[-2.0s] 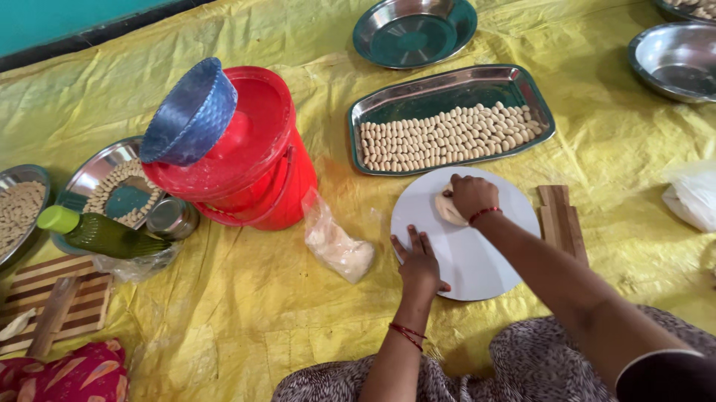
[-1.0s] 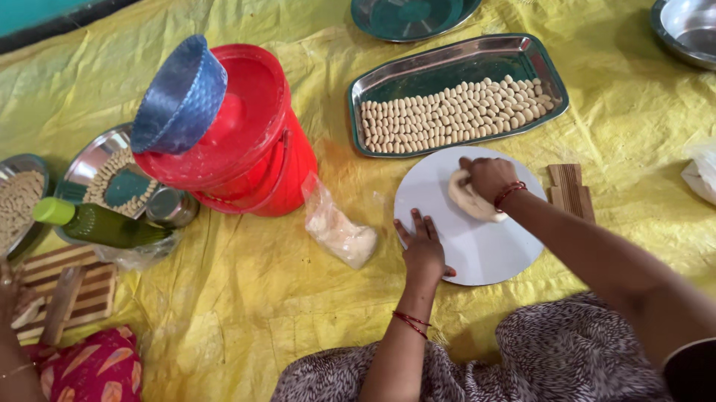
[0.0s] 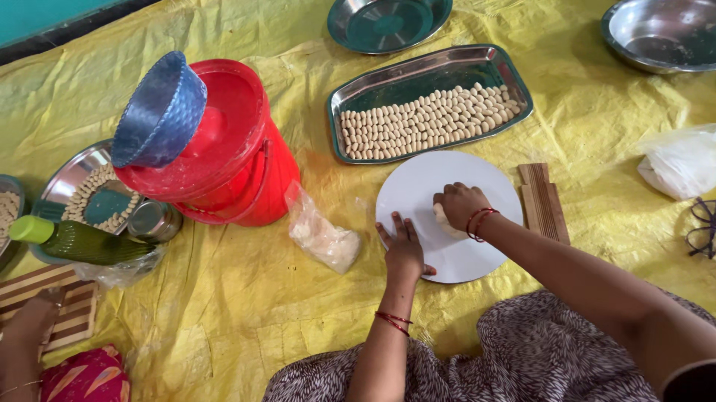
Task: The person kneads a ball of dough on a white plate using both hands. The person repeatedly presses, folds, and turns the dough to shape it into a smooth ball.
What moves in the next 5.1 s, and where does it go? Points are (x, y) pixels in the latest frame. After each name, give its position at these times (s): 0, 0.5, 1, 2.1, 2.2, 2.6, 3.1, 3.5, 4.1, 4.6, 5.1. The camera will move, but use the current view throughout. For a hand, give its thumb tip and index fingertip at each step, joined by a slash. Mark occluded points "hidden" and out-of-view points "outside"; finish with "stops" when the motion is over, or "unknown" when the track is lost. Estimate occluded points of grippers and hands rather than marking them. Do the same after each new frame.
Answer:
lump of pale dough: (451, 218) (445, 208) (451, 203) (434, 223) (434, 216) (441, 205) (428, 209) (426, 202) (436, 237) (443, 203) (458, 221)
left hand: (434, 276)/(403, 219) (431, 277)/(402, 219) (432, 276)/(404, 220) (429, 273)/(401, 220) (429, 272)/(401, 217) (429, 274)/(400, 216) (430, 269)/(400, 213) (426, 276)/(400, 220) (429, 276)/(399, 219) (425, 275)/(396, 218) (431, 235)/(419, 201)
right hand: (442, 214)/(441, 208) (442, 197)/(435, 189) (453, 203)/(447, 190) (423, 235)/(434, 215) (419, 219)/(433, 202) (424, 235)/(430, 198) (412, 198)/(434, 197) (416, 186)/(432, 186) (424, 242)/(435, 225) (420, 194)/(444, 196) (495, 230)/(478, 203)

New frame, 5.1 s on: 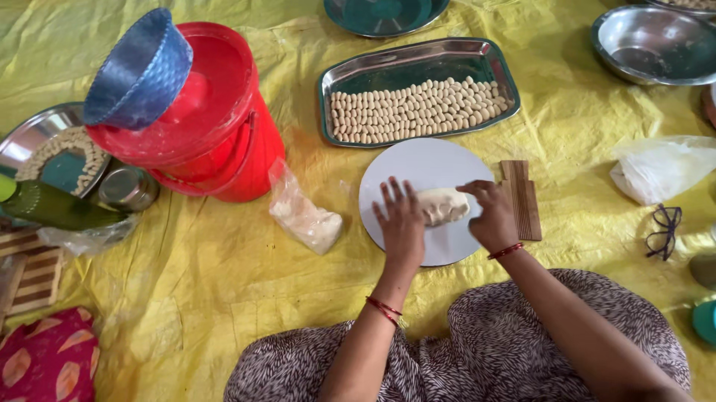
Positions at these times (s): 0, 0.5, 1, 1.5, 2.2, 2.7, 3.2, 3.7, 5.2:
lump of pale dough: (440, 207) (435, 182) (428, 183) (443, 221) (433, 179) (437, 215) (434, 208) (426, 201) (432, 227)
left hand: (413, 219)/(404, 184) (427, 173)/(426, 171) (418, 168)/(419, 167) (423, 232)/(427, 210) (426, 168)/(427, 170) (423, 225)/(429, 198) (427, 191)/(421, 195) (416, 182)/(413, 189) (433, 192)/(424, 179)
right hand: (475, 218)/(461, 191) (444, 180)/(439, 171) (436, 168)/(435, 162) (470, 240)/(445, 200) (439, 170)/(436, 168) (456, 234)/(435, 199) (428, 198)/(431, 199) (419, 185)/(426, 191) (447, 223)/(451, 207)

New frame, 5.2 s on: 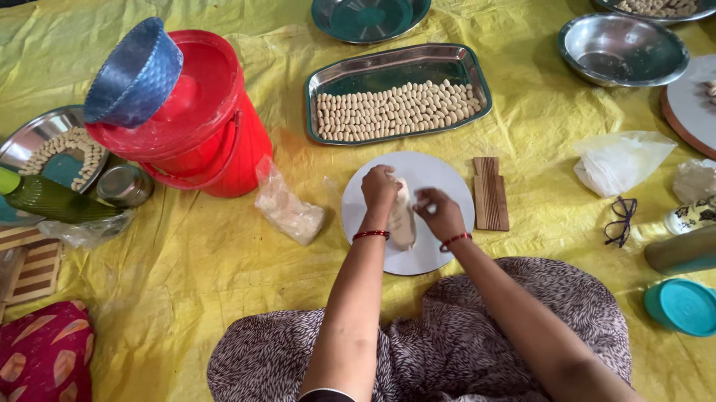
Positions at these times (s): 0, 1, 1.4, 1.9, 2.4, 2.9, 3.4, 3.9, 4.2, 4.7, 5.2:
lump of pale dough: (401, 214) (404, 203) (403, 209) (404, 201) (408, 200) (400, 194) (399, 184) (402, 190) (396, 177) (403, 199) (397, 180)
left hand: (402, 182)/(394, 170) (397, 181)/(399, 171) (408, 180)/(408, 178) (395, 181)/(396, 175) (393, 196)/(397, 174) (392, 189)/(393, 178) (390, 179)/(390, 173) (389, 183)/(389, 172) (388, 173)/(388, 168) (383, 218)/(379, 189) (392, 170)/(392, 163)
right hand: (413, 209)/(417, 195) (399, 184)/(397, 172) (413, 214)/(405, 187) (403, 185)/(401, 171) (415, 203)/(407, 168) (407, 199)/(402, 180) (403, 174)/(398, 168) (403, 190)/(400, 174) (403, 168)/(400, 165) (434, 201)/(416, 182) (400, 171)/(397, 164)

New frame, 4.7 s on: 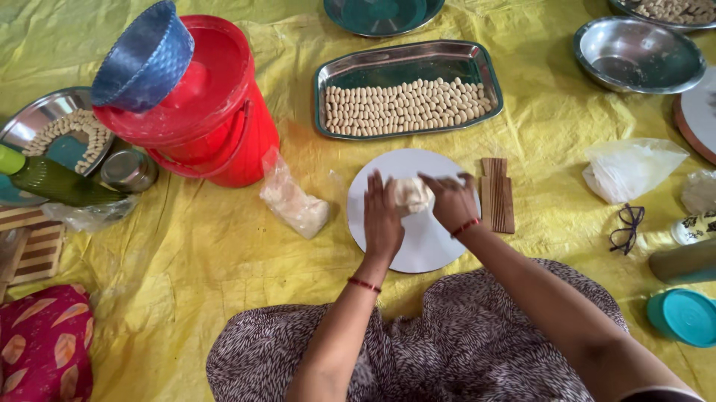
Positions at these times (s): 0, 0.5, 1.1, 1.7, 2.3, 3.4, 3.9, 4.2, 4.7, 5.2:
lump of pale dough: (411, 195) (405, 166) (409, 174) (406, 184) (398, 169) (399, 166) (406, 201) (410, 214) (401, 186) (405, 212)
left hand: (389, 213)/(387, 184) (400, 165)/(400, 158) (399, 185)/(400, 164) (398, 181)/(400, 177) (393, 173)/(394, 167) (394, 166)/(395, 168) (397, 218)/(403, 192) (406, 202)/(402, 195) (394, 166)/(393, 187) (406, 213)/(404, 213)
right hand: (442, 199)/(424, 178) (408, 167)/(405, 160) (413, 183)/(407, 163) (407, 187)/(406, 175) (402, 168)/(401, 160) (406, 167)/(405, 163) (428, 225)/(412, 195) (410, 210)/(407, 193) (397, 169)/(403, 182) (413, 227)/(412, 210)

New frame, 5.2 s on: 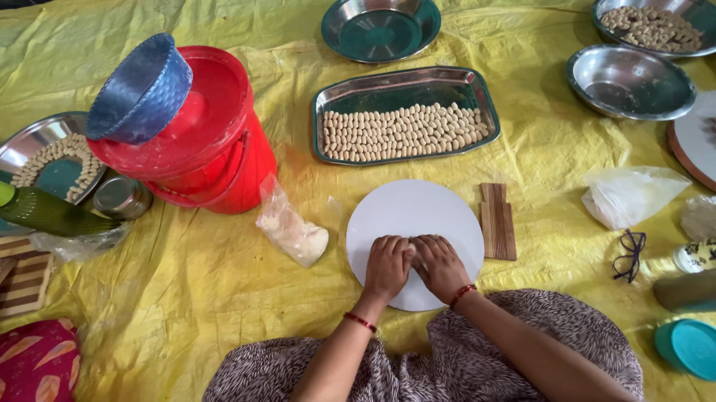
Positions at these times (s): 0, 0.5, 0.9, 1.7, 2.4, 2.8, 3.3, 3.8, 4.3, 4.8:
lump of pale dough: (412, 250) (411, 251) (406, 233) (400, 188) (400, 188) (400, 188) (400, 188) (400, 188) (399, 192) (396, 179)
round white plate: (415, 245) (415, 245) (415, 245) (414, 244) (404, 221) stops
left hand: (410, 246)/(407, 244) (403, 243)/(402, 250) (400, 205)/(395, 223) (344, 229)/(341, 234) (349, 221)/(347, 213) (356, 207)/(352, 193) (459, 339)/(497, 338) (513, 315)/(545, 325) (446, 205)/(423, 179) (415, 183)/(392, 174)
right hand: (417, 258)/(416, 240) (410, 247)/(412, 247) (404, 209)/(409, 219) (477, 231)/(478, 230) (458, 218)/(463, 194) (466, 212)/(462, 201) (475, 208)/(467, 205) (470, 206)/(463, 202) (462, 211)/(456, 208) (451, 214)/(444, 209)

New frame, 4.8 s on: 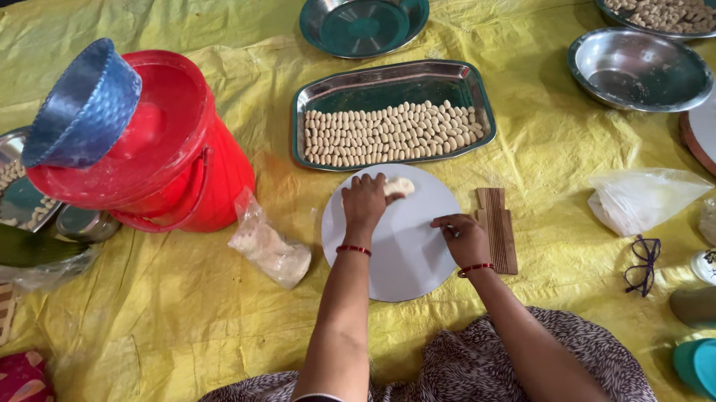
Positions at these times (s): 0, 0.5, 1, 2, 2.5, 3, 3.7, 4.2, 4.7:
lump of pale dough: (383, 190) (388, 207) (392, 233) (391, 253) (384, 228) (384, 239) (391, 240) (391, 246) (398, 277)
left hand: (403, 194)/(378, 184) (401, 221)/(390, 198) (380, 231)/(380, 220) (374, 269)/(376, 239) (377, 216)/(379, 216) (380, 249)/(382, 228) (383, 223)/(379, 234) (388, 233)/(383, 242) (382, 299)/(388, 271)
right hand: (444, 228)/(436, 223) (442, 229)/(434, 224) (387, 235)/(378, 208) (415, 271)/(394, 247) (394, 217)/(393, 217) (400, 244)/(391, 225) (383, 229)/(389, 233) (385, 237)/(389, 238) (415, 282)/(413, 249)

